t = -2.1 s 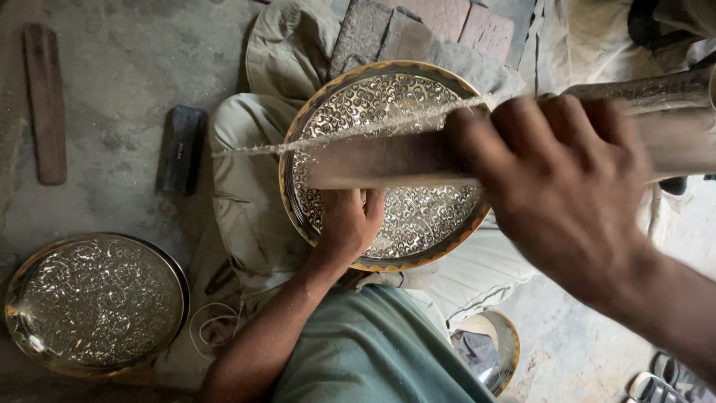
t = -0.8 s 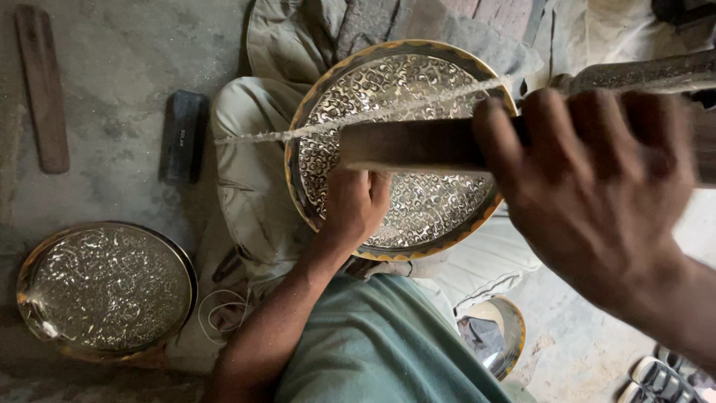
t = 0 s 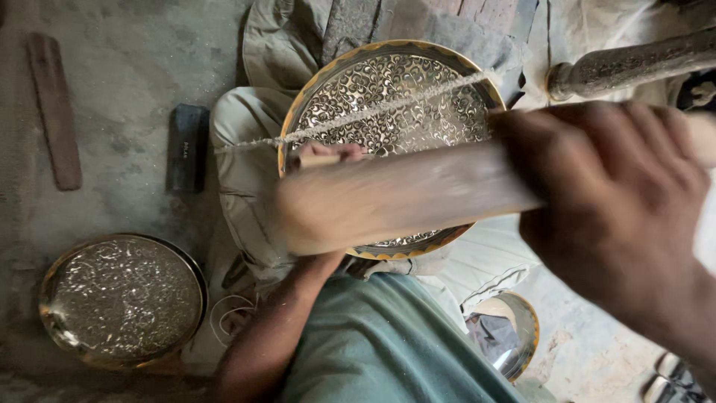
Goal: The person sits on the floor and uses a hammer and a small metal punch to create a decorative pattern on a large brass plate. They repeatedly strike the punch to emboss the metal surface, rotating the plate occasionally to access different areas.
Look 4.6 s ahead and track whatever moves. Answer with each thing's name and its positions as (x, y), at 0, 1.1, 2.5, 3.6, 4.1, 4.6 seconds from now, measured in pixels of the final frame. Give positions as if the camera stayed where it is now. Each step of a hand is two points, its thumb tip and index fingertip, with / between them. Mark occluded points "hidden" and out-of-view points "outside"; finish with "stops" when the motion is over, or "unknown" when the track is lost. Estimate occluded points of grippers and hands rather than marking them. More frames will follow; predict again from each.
flat wooden mallet stick: (503, 177) (532, 126) (518, 149) (518, 155) (532, 143) (516, 95)
small metal punch: (319, 160) (399, 148) (401, 156) (401, 144) (403, 138) (387, 127)
left hand: (358, 163)/(342, 166) (413, 166)/(401, 140) (411, 165)/(405, 145) (407, 160)/(399, 140) (403, 158)/(401, 132) (403, 144)/(387, 137)
right hand: (533, 168)/(508, 113) (583, 150)/(566, 123) (565, 166)/(554, 130) (558, 176)/(556, 124) (547, 175)/(541, 146) (545, 146)/(542, 105)

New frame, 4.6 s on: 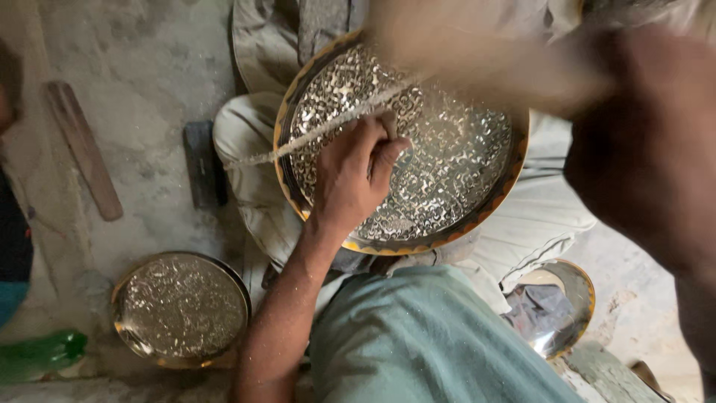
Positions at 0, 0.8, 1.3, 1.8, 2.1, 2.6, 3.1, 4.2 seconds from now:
flat wooden mallet stick: (531, 67) (575, 229) (584, 188) (531, 191) (541, 175) (532, 172) (510, 188) (573, 183)
small metal punch: (388, 125) (395, 149) (468, 152) (468, 156) (469, 151) (468, 154) (481, 161) (451, 138)
left hand: (408, 141)/(389, 135) (416, 167)/(398, 154) (461, 174)/(471, 144) (462, 172)/(470, 154) (455, 171)/(467, 143) (449, 166)/(466, 143) (458, 168)/(485, 156) (461, 161)/(447, 147)
right hand: (576, 123)/(566, 77) (545, 247)/(551, 246) (555, 244)/(589, 209) (545, 224)/(582, 202) (538, 226)/(581, 202) (516, 226)/(554, 203) (514, 234)/(559, 212) (557, 238)/(613, 192)

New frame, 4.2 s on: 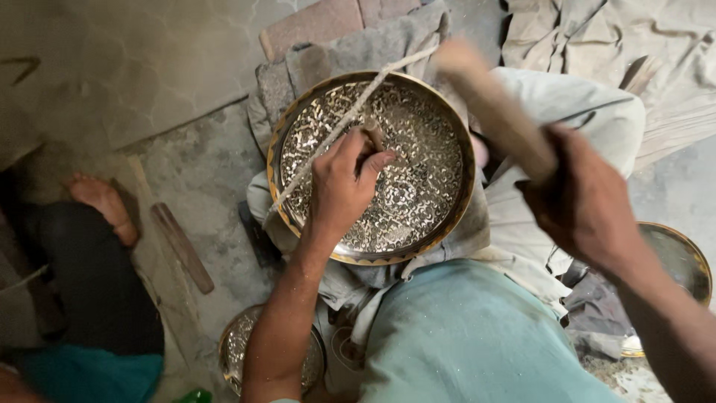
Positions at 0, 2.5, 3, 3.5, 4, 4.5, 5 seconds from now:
flat wooden mallet stick: (520, 134) (480, 249) (480, 249) (480, 249) (517, 187) (512, 115) (530, 89)
small metal punch: (374, 139) hidden hidden (322, 198) (348, 152) (381, 136) (385, 144)
left hand: (390, 153)/(375, 146) (272, 348)/(236, 355) (305, 332)/(263, 343) (328, 208)/(320, 198) (368, 166)/(352, 150) (393, 157)/(380, 128) (399, 152)/(387, 134)

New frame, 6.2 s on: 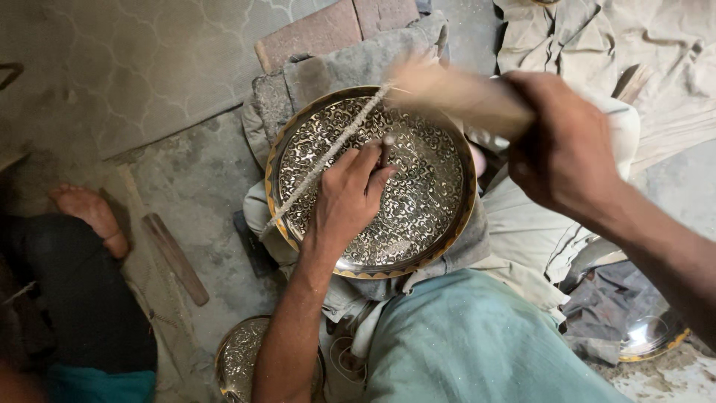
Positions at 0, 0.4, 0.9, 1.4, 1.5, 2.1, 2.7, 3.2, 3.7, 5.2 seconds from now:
large embossed brass plate: (371, 182) (371, 182) (371, 182) (371, 182) (371, 182) (366, 181) (392, 173) (397, 166) (396, 169) (400, 161)
flat wooden mallet stick: (492, 107) (496, 113) (523, 146) (442, 95) (431, 87) (426, 163) (478, 180) (522, 130) (529, 135) (558, 97)
small metal punch: (386, 150) (388, 149) (386, 154) (351, 149) (355, 150) (273, 158) (282, 57) (264, 245) (276, 241) (433, 128)
left hand: (394, 169)/(382, 150) (392, 169)/(385, 144) (391, 169)/(385, 148) (373, 165)/(354, 159) (375, 165)/(356, 160) (298, 160)/(289, 156) (287, 55)/(279, 59) (285, 236)/(266, 242) (293, 237)/(287, 230) (436, 146)/(433, 125)
right hand: (500, 136)/(505, 84) (512, 142)/(508, 85) (527, 147)/(513, 121) (514, 98)/(497, 58) (505, 99)/(484, 61) (427, 179)/(446, 127) (459, 199)/(478, 169) (500, 163)/(517, 119) (504, 172)/(520, 133) (564, 134)/(559, 85)

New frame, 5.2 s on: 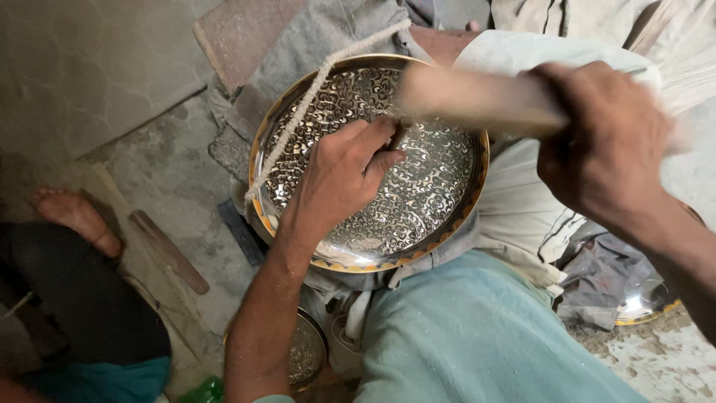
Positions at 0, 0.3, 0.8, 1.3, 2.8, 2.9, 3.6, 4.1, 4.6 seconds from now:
flat wooden mallet stick: (537, 107) (563, 72) (555, 119) (559, 120) (535, 67) (484, 91) (455, 87) (463, 78) (457, 89)
small metal punch: (398, 132) (398, 131) (394, 128) (397, 132) (368, 137) (376, 140) (346, 152) (343, 149) (348, 145)
left hand: (404, 153)/(398, 129) (399, 150)/(394, 130) (398, 146)/(394, 124) (399, 150)/(397, 124) (388, 155)/(372, 139) (387, 156)/(372, 143) (372, 147)/(352, 144) (365, 154)/(336, 134) (367, 154)/(351, 151)
right hand: (551, 134)/(544, 77) (547, 135)/(538, 78) (557, 131)/(553, 77) (555, 131)/(548, 69) (564, 100)/(536, 78) (566, 98)/(533, 76) (504, 76)/(467, 60) (508, 67)/(465, 46) (508, 75)/(467, 56)

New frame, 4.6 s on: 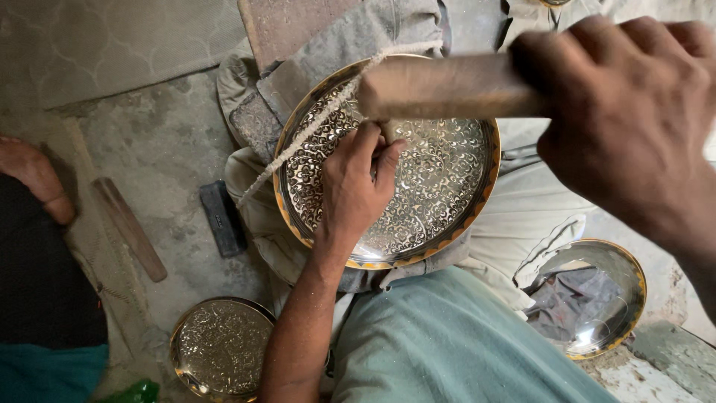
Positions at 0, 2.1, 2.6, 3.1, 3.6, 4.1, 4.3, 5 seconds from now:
flat wooden mallet stick: (526, 86) hidden (446, 247) (446, 247) (510, 180) (598, 88) (533, 120) (535, 114)
small metal punch: (386, 133) hidden hidden hidden (362, 144) (391, 133) (392, 135) (388, 139)

